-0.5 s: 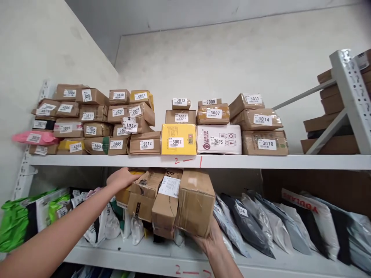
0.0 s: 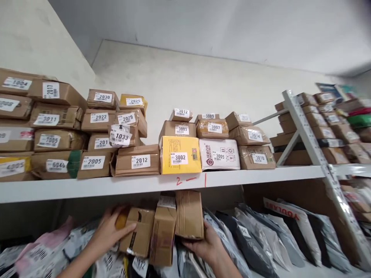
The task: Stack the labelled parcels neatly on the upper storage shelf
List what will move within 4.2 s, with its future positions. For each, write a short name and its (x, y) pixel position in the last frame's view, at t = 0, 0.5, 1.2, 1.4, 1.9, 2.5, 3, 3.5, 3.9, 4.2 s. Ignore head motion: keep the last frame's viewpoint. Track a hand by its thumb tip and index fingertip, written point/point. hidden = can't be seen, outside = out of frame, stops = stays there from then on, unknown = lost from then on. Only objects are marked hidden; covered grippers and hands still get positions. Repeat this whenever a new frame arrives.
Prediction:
bunch of brown and yellow parcels: (162, 225) (173, 219) stops
taped brown box labelled 3007: (213, 129) (213, 129) (213, 129) (213, 129) (209, 128) (216, 127) (220, 121) (224, 118) (225, 120) (225, 117)
flat brown box labelled 3009: (208, 117) (208, 117) (208, 117) (208, 117) (209, 116) (215, 114) (224, 103) (228, 99) (229, 102) (229, 98)
small brown box labelled 3012: (181, 114) (181, 114) (181, 114) (181, 114) (181, 114) (181, 114) (181, 114) (181, 114) (181, 114) (176, 104)
left hand: (133, 217)/(127, 203) (147, 213)/(160, 209) (188, 137)/(176, 118) (198, 130)/(176, 105) (198, 132)/(173, 104) (193, 128)/(167, 101) (192, 123)/(158, 98) (186, 115)/(158, 87) (193, 118)/(167, 94) (188, 106)/(172, 101)
right hand: (194, 216)/(187, 216) (228, 218)/(228, 198) (225, 167)/(219, 138) (223, 167)/(218, 142) (205, 126)/(225, 111) (204, 125)/(227, 109) (220, 110)/(238, 96) (224, 107)/(240, 95) (224, 110)/(240, 98) (224, 105)/(239, 94)

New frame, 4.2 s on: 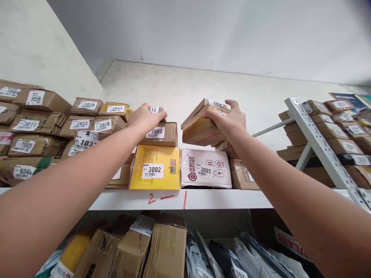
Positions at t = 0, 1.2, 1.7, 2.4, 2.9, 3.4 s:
taped brown box labelled 3007: (207, 126) (164, 111) (170, 110) stops
flat brown box labelled 3009: (210, 106) (164, 101) (166, 99) (171, 96) stops
small brown box labelled 3012: (153, 112) (161, 93) (163, 92) (169, 89) stops
left hand: (166, 114)/(151, 109) (170, 101)/(156, 93) (176, 103)/(170, 97) (183, 121)/(161, 84) (176, 128)/(157, 104) (180, 131)/(153, 111)
right hand: (206, 113)/(224, 102) (157, 123)/(177, 104) (164, 132)/(181, 110) (200, 178)/(206, 150) (202, 186)/(199, 150) (204, 185)/(198, 151)

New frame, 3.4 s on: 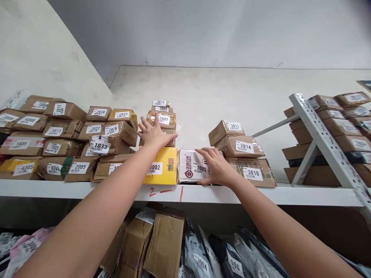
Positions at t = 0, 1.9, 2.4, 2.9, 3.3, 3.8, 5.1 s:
yellow box labelled 3002: (161, 166) (161, 166) (161, 166) (161, 166) (155, 166) (156, 166) (155, 142)
brown box labelled 3003: (165, 138) (165, 138) (165, 138) (165, 138) (157, 136) (153, 136) (151, 112)
taped brown box labelled 3007: (162, 120) (162, 120) (162, 120) (162, 120) (155, 118) (149, 115) (146, 92)
flat brown box labelled 3009: (162, 109) (162, 109) (162, 109) (162, 109) (156, 107) (150, 104) (149, 81)
small brown box labelled 3012: (161, 103) (161, 103) (161, 103) (161, 103) (154, 101) (148, 98) (147, 74)
left hand: (178, 133)/(153, 115) (174, 126)/(139, 114) (177, 138)/(142, 120) unknown
right hand: (201, 181)/(195, 151) (202, 182)/(192, 144) (202, 182)/(196, 148) (183, 188)/(182, 148) (167, 186)/(166, 150) (168, 185)/(168, 159) (167, 161)/(166, 135)

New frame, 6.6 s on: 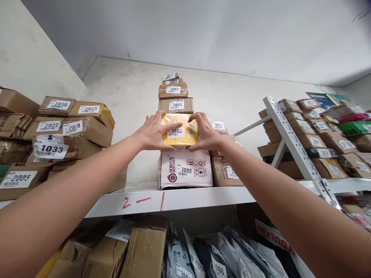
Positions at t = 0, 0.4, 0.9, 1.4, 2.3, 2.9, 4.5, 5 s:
yellow box labelled 3002: (179, 130) (184, 132) (184, 133) (180, 134) (148, 131) (143, 130) stops
white box labelled 3005: (186, 168) (186, 168) (184, 169) (180, 170) (147, 170) (140, 171) stops
brown box labelled 3003: (176, 106) (181, 109) (180, 110) (175, 110) (146, 105) (141, 106) (148, 106) (148, 106)
taped brown box labelled 3007: (173, 91) (178, 95) (178, 96) (172, 97) (142, 90) (137, 91) (148, 90) (148, 90)
flat brown box labelled 3009: (172, 81) (177, 86) (177, 87) (170, 89) (137, 81) (132, 82) hidden hidden
small brown box labelled 3012: (170, 76) (175, 81) (175, 82) (169, 85) (136, 76) (130, 76) (151, 75) (125, 58)
left hand: (176, 150)/(181, 125) (181, 151)/(185, 127) (183, 152)/(184, 125) (176, 150)/(178, 125) (143, 149)/(148, 122) (138, 151)/(143, 123) (163, 81)/(137, 64) unknown
right hand: (189, 148)/(189, 123) (190, 153)/(192, 121) (185, 167)/(206, 160) (192, 152)/(188, 155) (164, 144)/(161, 151) (157, 143)/(160, 154) (170, 194)/(184, 177) (173, 193)/(182, 179)

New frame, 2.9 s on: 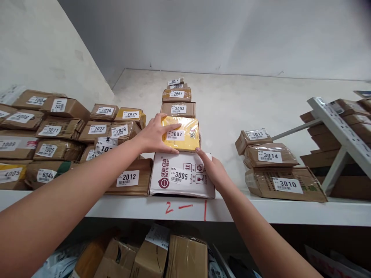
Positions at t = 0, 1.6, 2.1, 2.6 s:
flat brown box labelled 3009: (177, 86) hidden hidden (148, 72)
small brown box labelled 3012: (175, 81) (185, 80) (165, 66) (137, 45)
left hand: (178, 154)/(179, 126) (197, 85)/(172, 71) unknown
right hand: (196, 147)/(195, 159) (212, 203)/(225, 185) (215, 202)/(223, 188) (219, 201)/(223, 191)

